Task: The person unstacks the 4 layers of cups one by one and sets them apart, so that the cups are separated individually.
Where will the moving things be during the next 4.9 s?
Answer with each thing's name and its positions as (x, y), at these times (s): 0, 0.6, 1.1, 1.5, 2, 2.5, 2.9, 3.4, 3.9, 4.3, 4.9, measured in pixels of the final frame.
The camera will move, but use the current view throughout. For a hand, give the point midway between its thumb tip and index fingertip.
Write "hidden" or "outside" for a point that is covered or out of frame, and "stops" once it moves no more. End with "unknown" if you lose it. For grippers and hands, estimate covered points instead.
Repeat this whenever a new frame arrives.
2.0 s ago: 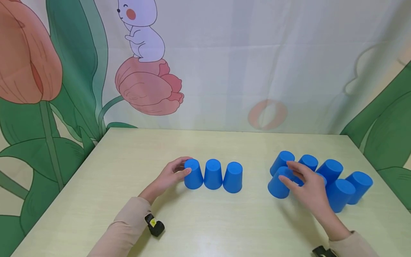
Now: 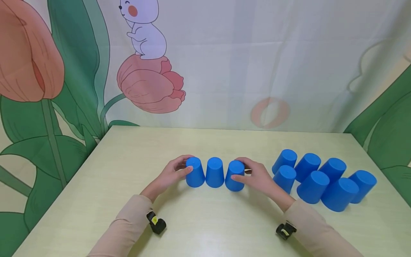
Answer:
blue plastic cup: (235, 176) (245, 180) (256, 184) (269, 187) (281, 194) (298, 195) stops
right hand: (231, 165) (241, 168) (251, 172) (263, 174) (275, 181) (291, 181) (293, 185) (294, 171) (270, 166) (249, 164) (230, 162)

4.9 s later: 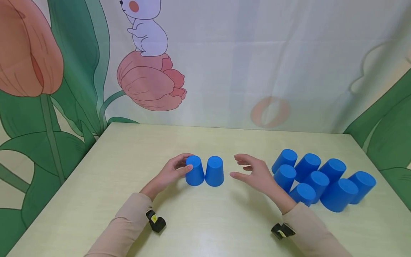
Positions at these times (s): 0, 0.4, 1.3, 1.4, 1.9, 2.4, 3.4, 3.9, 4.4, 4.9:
blue plastic cup: (215, 171) (215, 171) (222, 176) (225, 176) (237, 179) (262, 175) (316, 178) (334, 183) (342, 192) (334, 201)
right hand: (230, 162) (216, 161) (220, 164) (222, 165) (237, 167) (263, 164) (314, 168) (331, 171) (337, 178) (328, 185)

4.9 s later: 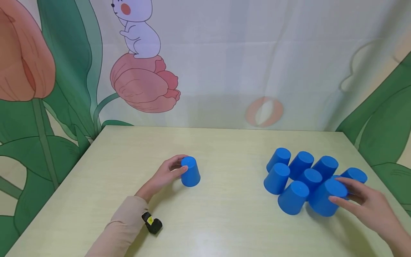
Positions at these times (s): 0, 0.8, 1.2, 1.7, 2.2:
blue plastic cup: (328, 198) (319, 205) stops
blue plastic cup: (190, 171) (196, 171) (211, 169) (238, 166) (254, 164)
left hand: (190, 159) (197, 162) (212, 160) (238, 156) (253, 154)
right hand: (321, 182) (314, 191) stops

